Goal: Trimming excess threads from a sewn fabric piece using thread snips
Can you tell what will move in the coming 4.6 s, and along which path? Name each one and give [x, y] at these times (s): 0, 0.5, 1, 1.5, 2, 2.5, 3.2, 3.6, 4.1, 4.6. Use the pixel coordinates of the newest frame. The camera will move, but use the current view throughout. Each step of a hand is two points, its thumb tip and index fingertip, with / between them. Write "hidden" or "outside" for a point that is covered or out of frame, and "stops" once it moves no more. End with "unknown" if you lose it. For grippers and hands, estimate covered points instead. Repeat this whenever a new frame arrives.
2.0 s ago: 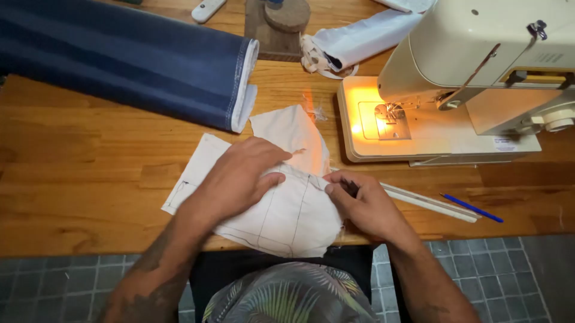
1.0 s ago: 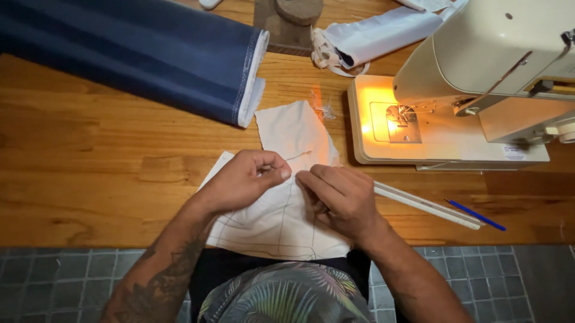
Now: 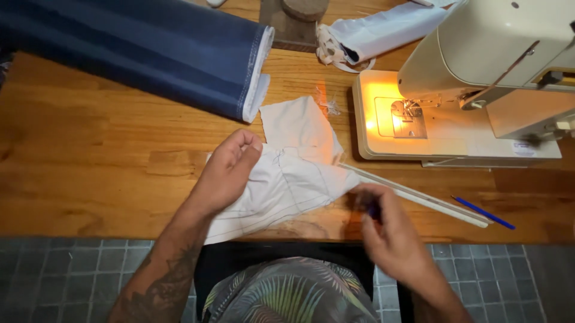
white sewn fabric piece with dark stitching: [274, 190] [258, 195] [305, 213] [315, 210] [308, 190] stops
blue-handled thread snips: [371, 206] [346, 195] [371, 197] [357, 177] [353, 190] [325, 231] [325, 213] stops
left hand: [259, 142]/[260, 152] [308, 225]/[327, 216] [297, 197]/[289, 199] [304, 215]/[324, 195] [296, 194]/[296, 180] [300, 198]/[297, 177] [300, 202]/[298, 183] stops
right hand: [366, 215]/[358, 192] [311, 198]/[318, 192] [345, 183]/[343, 173] [328, 165]/[332, 149] [328, 183]/[325, 171] [312, 241]/[314, 209] [316, 216]/[308, 205] stops

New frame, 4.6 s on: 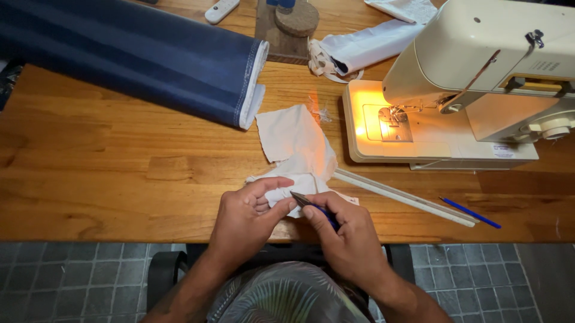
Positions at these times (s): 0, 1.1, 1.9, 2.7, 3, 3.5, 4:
white sewn fabric piece with dark stitching: [298, 186] [302, 214] [290, 220] [284, 221] [285, 222] stops
blue-handled thread snips: [317, 209] [355, 194] [338, 244] [304, 219] [305, 219] [323, 210] [336, 203]
left hand: [293, 202]/[293, 185] [286, 211]/[278, 180] [282, 200]/[288, 195] [279, 201]/[285, 191] [281, 204]/[286, 195] [275, 201]/[285, 188] [268, 206]/[276, 202]
right hand: [307, 209]/[299, 202] [328, 193]/[328, 201] [343, 237]/[316, 248] [308, 218]/[305, 245] [309, 218]/[306, 245] [324, 209]/[324, 239] [316, 201]/[308, 190]

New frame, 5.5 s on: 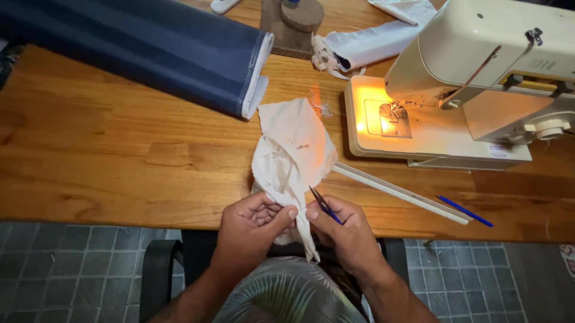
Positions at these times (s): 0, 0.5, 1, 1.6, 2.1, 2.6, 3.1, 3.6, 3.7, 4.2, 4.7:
blue-handled thread snips: [326, 206] [326, 201] [316, 214] [313, 216] [312, 215] [340, 214] [339, 203] [337, 204] [330, 201] [316, 212] [314, 208]
left hand: [296, 212]/[292, 210] [294, 209]/[293, 211] [298, 213]/[297, 213] [296, 213]/[296, 213] [297, 216]/[296, 215] [294, 215]/[294, 214] [295, 217]/[298, 209] [300, 218]/[299, 221] [302, 214]/[300, 217] [304, 209]/[304, 212] [304, 208]/[300, 211]
right hand: [308, 210]/[305, 218] [323, 210]/[320, 229] [322, 218]/[328, 245] [320, 221]/[325, 249] [319, 219]/[326, 245] [318, 219]/[330, 227] [315, 210]/[316, 217] [314, 206]/[315, 214] [309, 201]/[310, 216] [320, 221]/[322, 240] [317, 216]/[316, 230]

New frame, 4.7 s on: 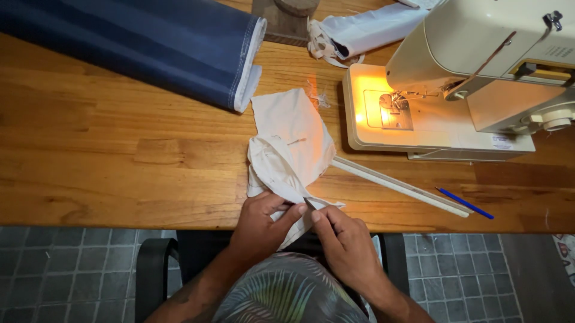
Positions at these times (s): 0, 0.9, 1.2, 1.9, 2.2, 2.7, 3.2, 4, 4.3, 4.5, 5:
white sewn fabric piece with dark stitching: [282, 179] [281, 178] [284, 180] [286, 178] [284, 178] [285, 178] [285, 177] [294, 177] stops
blue-handled thread snips: [312, 206] [338, 217] [338, 189] [322, 215] [316, 207] [315, 207] [322, 212] [346, 173] [324, 205] [319, 202] [317, 199]
right hand: [315, 214]/[314, 229] [325, 219]/[327, 221] [312, 189]/[315, 187] [318, 217]/[319, 231] [314, 209]/[311, 225] [313, 209]/[310, 226] [317, 209]/[319, 226] [330, 172]/[327, 172] [328, 214]/[326, 225] [324, 209]/[322, 221] [321, 205]/[326, 225]

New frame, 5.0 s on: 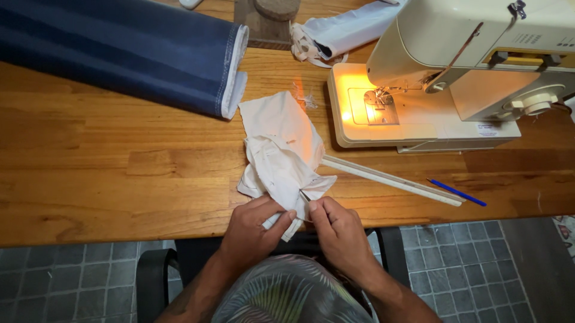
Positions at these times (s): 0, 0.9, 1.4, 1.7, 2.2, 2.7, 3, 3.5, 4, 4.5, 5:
white sewn fabric piece with dark stitching: [281, 179] [290, 181] [263, 170] [264, 173] [264, 175] [263, 176] [264, 176] [269, 179] stops
blue-handled thread snips: [309, 198] [344, 172] [330, 173] [310, 209] [306, 199] [306, 201] [320, 172] [315, 148] [311, 200] stops
left hand: [293, 212]/[292, 215] [289, 220]/[290, 200] [286, 188]/[268, 198] [279, 196]/[273, 186] [284, 200]/[278, 195] [294, 194]/[275, 203] [292, 194]/[271, 201] [284, 196]/[272, 189] [285, 204]/[276, 191] stops
right hand: [313, 204]/[319, 224] [317, 167]/[327, 172] [308, 169]/[314, 162] [300, 211]/[304, 217] [298, 198]/[301, 212] [296, 196]/[297, 207] [299, 175]/[313, 143] [304, 154]/[305, 144] [303, 201]/[312, 212] [301, 199]/[308, 211] [302, 195]/[306, 208]

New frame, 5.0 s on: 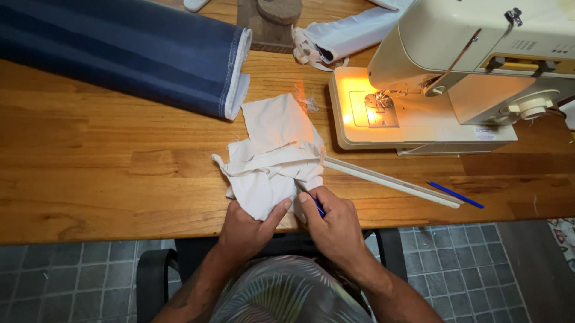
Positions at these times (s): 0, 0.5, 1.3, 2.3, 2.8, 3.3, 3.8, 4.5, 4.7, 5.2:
blue-handled thread snips: [313, 200] [313, 200] [313, 200] [314, 201] [313, 201] [314, 201] [315, 165] [341, 159] [319, 214] [324, 149]
left hand: [286, 204]/[281, 190] [286, 203]/[279, 191] [295, 198]/[276, 202] [295, 197]/[271, 194] [289, 200]/[271, 190] [284, 203]/[272, 186] [304, 192]/[265, 170] [288, 191]/[272, 203] [283, 200]/[275, 183] [283, 203]/[272, 180]
right hand: [304, 196]/[308, 209] [306, 195]/[311, 214] [304, 196]/[303, 210] [304, 197]/[304, 211] [303, 196]/[303, 210] [304, 196]/[304, 209] [295, 169]/[298, 165] [343, 161]/[337, 160] [313, 221]/[313, 216] [313, 155]/[324, 130]

